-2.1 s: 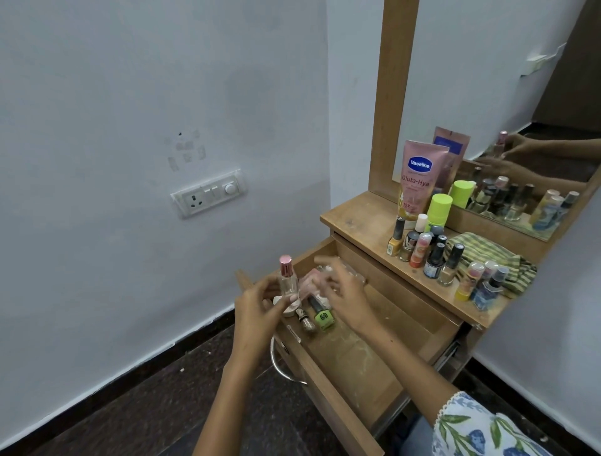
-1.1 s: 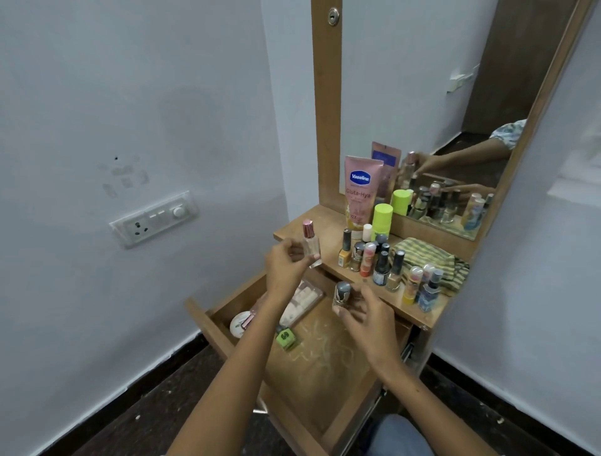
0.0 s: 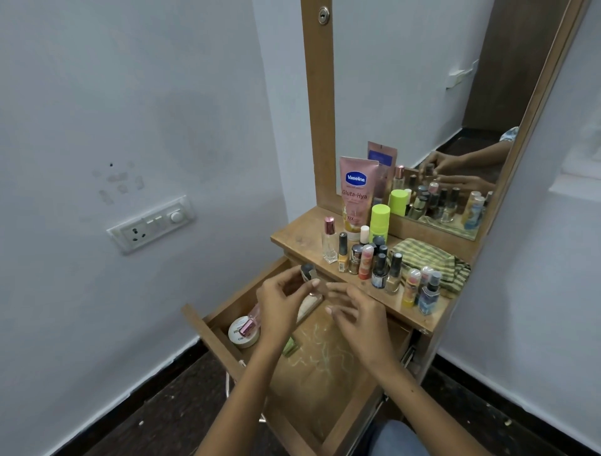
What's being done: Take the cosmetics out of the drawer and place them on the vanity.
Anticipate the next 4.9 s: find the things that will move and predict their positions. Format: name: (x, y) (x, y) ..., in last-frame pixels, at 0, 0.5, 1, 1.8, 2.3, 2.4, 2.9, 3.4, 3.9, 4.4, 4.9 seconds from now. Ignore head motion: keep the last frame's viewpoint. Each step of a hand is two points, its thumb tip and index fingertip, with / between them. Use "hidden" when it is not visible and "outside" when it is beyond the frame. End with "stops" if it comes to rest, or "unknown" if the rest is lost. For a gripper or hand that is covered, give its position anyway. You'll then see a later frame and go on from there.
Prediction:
dark-capped glitter nail polish: (310, 276) (316, 242) stops
pink perfume bottle: (253, 321) (253, 321) (253, 321) (261, 309) (280, 321) (291, 326) (328, 313) (332, 320) (346, 320) (346, 317) (363, 193)
green nail polish with black cap: (290, 345) (290, 345) (290, 345) (290, 345) (290, 345) (290, 345) (292, 343) (297, 330) (304, 312) (307, 307) (302, 225)
left hand: (317, 280)/(313, 266) (322, 246)/(316, 235) (303, 260)/(298, 244) (258, 318)/(255, 316) (285, 317)/(281, 316) (295, 319)/(291, 318) (294, 330)/(280, 323) (283, 338)/(289, 334) (293, 317)/(297, 305) (309, 311)/(303, 296) (312, 228)/(296, 222)
right hand: (329, 310)/(327, 287) (354, 309)/(349, 292) (344, 314)/(339, 298) (315, 347)/(308, 335) (303, 342)/(306, 308) (302, 347)/(302, 310) (318, 328)/(343, 279) (326, 327)/(338, 286) (338, 324)/(347, 283) (338, 317)/(343, 276) (358, 201)/(365, 159)

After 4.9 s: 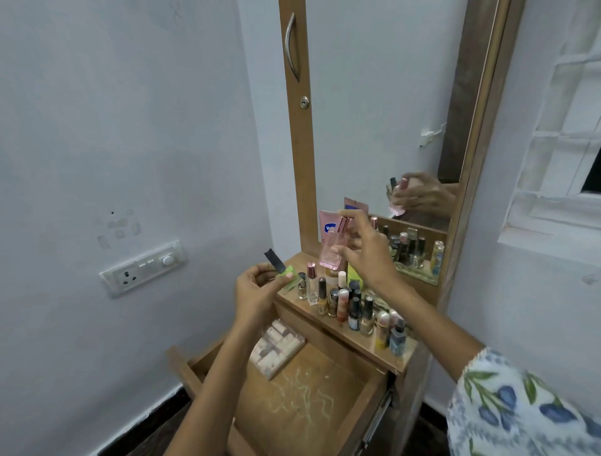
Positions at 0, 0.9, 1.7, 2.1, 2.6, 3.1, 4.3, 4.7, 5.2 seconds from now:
pink perfume bottle: (334, 245) (326, 267) (330, 273) stops
green nail polish with black cap: (284, 272) (277, 277) (286, 297) (301, 300) (312, 293) stops
clear box of artificial nails: (276, 348) (276, 348) (276, 348) (276, 348) (276, 348) (276, 348) (265, 346) (263, 345) (230, 302)
round white jar: (225, 376) (225, 376) (225, 376) (225, 376) (225, 376) hidden (239, 380) (233, 343) (182, 321)
left hand: (292, 275)/(279, 269) (283, 278)/(273, 273) (294, 296)/(286, 293) (307, 300)/(297, 294) (318, 296)/(294, 289) (250, 364)/(251, 359) (239, 382)/(237, 369) (244, 350)/(223, 332) (199, 325)/(171, 312)
right hand: (333, 251)/(337, 216) (326, 274)/(319, 252) (345, 277)/(340, 263) (335, 315)/(332, 297) (332, 336)/(330, 315) (309, 372)/(301, 357) (256, 376)/(281, 335) (256, 362)/(283, 333) (228, 318)/(250, 298)

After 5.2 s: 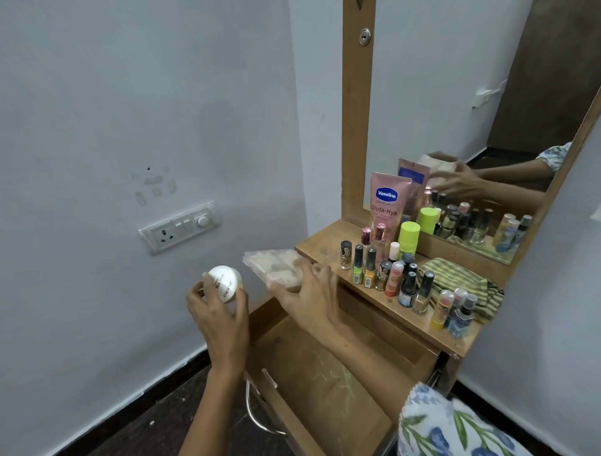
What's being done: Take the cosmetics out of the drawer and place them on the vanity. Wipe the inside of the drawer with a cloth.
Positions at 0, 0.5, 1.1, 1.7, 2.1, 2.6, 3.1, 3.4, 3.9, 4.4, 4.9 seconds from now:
clear box of artificial nails: (276, 267) (296, 248) (306, 244) (324, 240) (323, 248) stops
round white jar: (224, 283) (242, 263) (255, 264) (289, 243) (320, 241) stops
yellow-green striped cloth: (463, 285) (463, 285) (463, 285) (463, 285) (463, 285) (463, 285) (457, 280) (492, 307) (407, 380) (298, 352) (320, 310)
left hand: (241, 289)/(212, 273) (256, 271)/(233, 251) (267, 271)/(249, 253) (298, 252)/(291, 235) (323, 248)/(323, 235) (379, 308)/(356, 270) (473, 357)/(433, 307) (484, 368)/(445, 316) (353, 346)/(331, 305) (264, 361)/(250, 329) (264, 373)/(251, 330)
right hand: (272, 284)/(293, 264) (275, 262)/(308, 243) (293, 260)/(317, 237) (316, 257)/(323, 238) (331, 311)/(329, 297) (471, 296)/(457, 276) (473, 306)/(459, 287) (526, 338)/(511, 331) (416, 373)/(408, 377) (304, 373)/(299, 368) (315, 327)/(307, 308)

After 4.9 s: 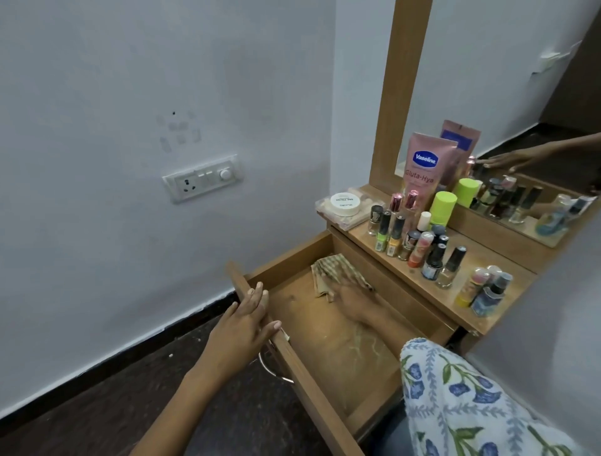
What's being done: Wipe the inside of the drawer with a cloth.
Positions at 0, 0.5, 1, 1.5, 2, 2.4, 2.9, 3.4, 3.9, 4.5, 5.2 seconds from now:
yellow-green striped cloth: (336, 274) (292, 294) (336, 278) (295, 300) (310, 281) (320, 282) (335, 270) (377, 320) (339, 277) (292, 297) (367, 320)
left hand: (279, 324)/(267, 284) (278, 322)/(269, 286) (285, 319)/(258, 284) (284, 325)/(261, 289) (281, 315)/(261, 285) (278, 317)/(263, 285) (282, 314)/(264, 283) (280, 317)/(263, 288) (283, 321)/(269, 294) (282, 324)/(269, 293) (306, 363)/(289, 320)
right hand: (330, 289)/(323, 271) (284, 317)/(270, 290) (326, 294)/(316, 275) (293, 321)/(273, 303) (305, 291)/(294, 275) (308, 297)/(305, 275) (309, 279)/(322, 263) (360, 328)/(370, 295) (322, 283)/(329, 263) (284, 315)/(271, 293) (365, 324)/(358, 317)

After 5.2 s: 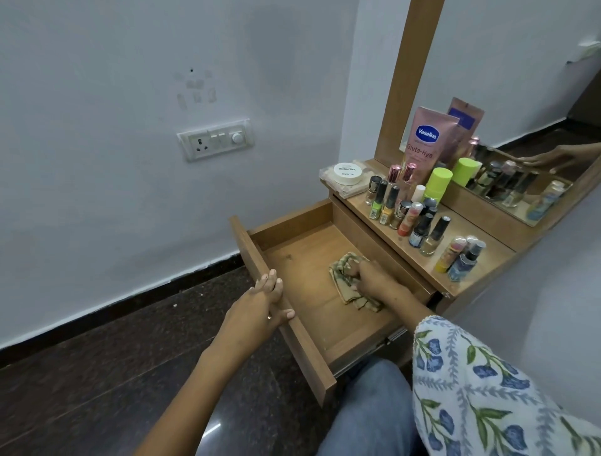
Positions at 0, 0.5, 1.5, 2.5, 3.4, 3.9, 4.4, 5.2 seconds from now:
yellow-green striped cloth: (354, 281) (347, 281) (352, 292) (358, 300) (328, 316) (307, 290) (319, 327) (313, 309)
right hand: (352, 284)/(346, 278) (347, 282)/(343, 276) (342, 289)/(360, 295) (357, 299)/(371, 293) (336, 317)/(327, 306) (308, 294)/(303, 277) (328, 319)/(323, 312) (319, 340)/(321, 329)

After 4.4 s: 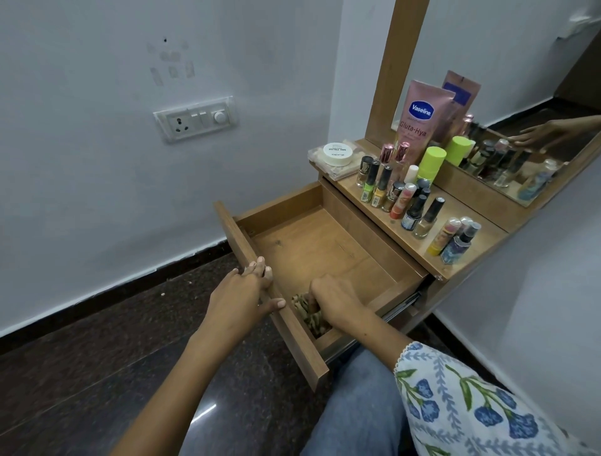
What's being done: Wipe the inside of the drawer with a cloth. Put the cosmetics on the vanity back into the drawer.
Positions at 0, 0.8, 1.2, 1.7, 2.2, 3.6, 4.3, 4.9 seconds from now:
yellow-green striped cloth: (311, 313) (304, 296) (307, 299) (349, 280) (306, 298) (424, 316) (481, 214) (508, 220)
left hand: (287, 295)/(274, 258) (287, 293)/(273, 257) (288, 293)/(274, 257) (287, 294)/(274, 258) (287, 293)/(273, 255) (402, 298)/(398, 248) (446, 281)/(440, 244) (461, 291)/(454, 249)
right hand: (320, 304)/(315, 298) (311, 326)/(313, 315) (318, 315)/(313, 302) (361, 273)/(363, 270) (319, 301)/(311, 293) (440, 327)/(427, 301) (477, 237)/(462, 221) (503, 242)/(497, 221)

